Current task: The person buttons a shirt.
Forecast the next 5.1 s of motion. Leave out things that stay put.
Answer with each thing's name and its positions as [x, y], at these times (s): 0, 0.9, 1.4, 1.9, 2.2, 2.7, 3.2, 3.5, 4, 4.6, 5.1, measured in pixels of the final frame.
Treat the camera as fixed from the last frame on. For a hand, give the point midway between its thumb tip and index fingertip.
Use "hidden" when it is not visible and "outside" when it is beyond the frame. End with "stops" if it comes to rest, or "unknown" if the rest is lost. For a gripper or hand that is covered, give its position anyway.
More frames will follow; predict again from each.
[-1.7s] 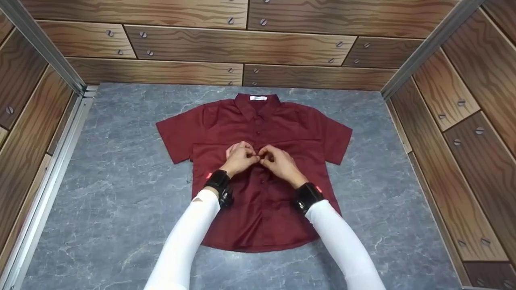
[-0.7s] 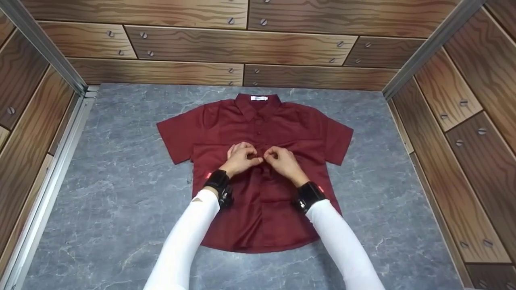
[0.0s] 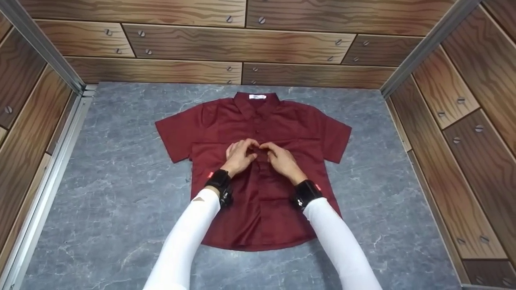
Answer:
left hand: [265, 154] [266, 162] [265, 179] [266, 180] [270, 182] [271, 179] [272, 175] [271, 175] [271, 175] [270, 180] [271, 181]
right hand: [272, 153] [273, 155] [268, 178] [272, 178] [275, 177] [275, 176] [272, 178] [273, 177] [278, 174] [279, 183] [277, 179]

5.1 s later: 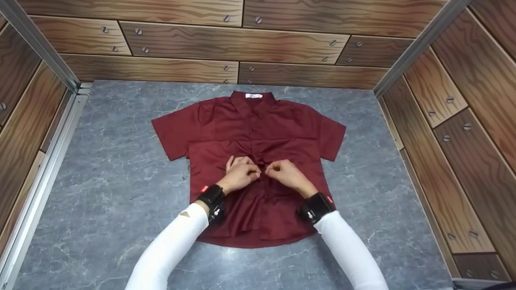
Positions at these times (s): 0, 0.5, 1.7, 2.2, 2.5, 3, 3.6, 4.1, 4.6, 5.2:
left hand: [267, 178] [267, 179] [265, 178] [265, 178] [265, 179] [265, 179] [265, 170] stops
right hand: [274, 176] [270, 176] [269, 177] [271, 177] [271, 177] [270, 178] [269, 181] [270, 196] [271, 202] [267, 186]

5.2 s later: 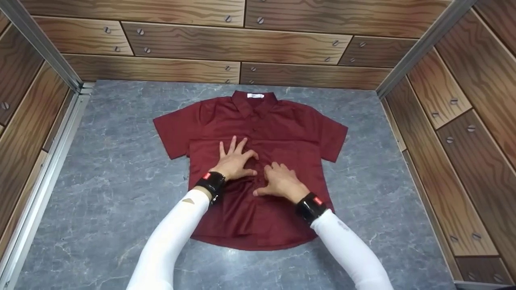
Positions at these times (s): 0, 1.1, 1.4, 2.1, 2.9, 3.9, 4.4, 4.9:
left hand: [265, 169] [262, 166] [232, 158] [203, 177] [203, 164] [238, 162] unknown
right hand: [268, 187] [263, 185] [288, 165] [324, 170] [326, 167] [276, 159] unknown

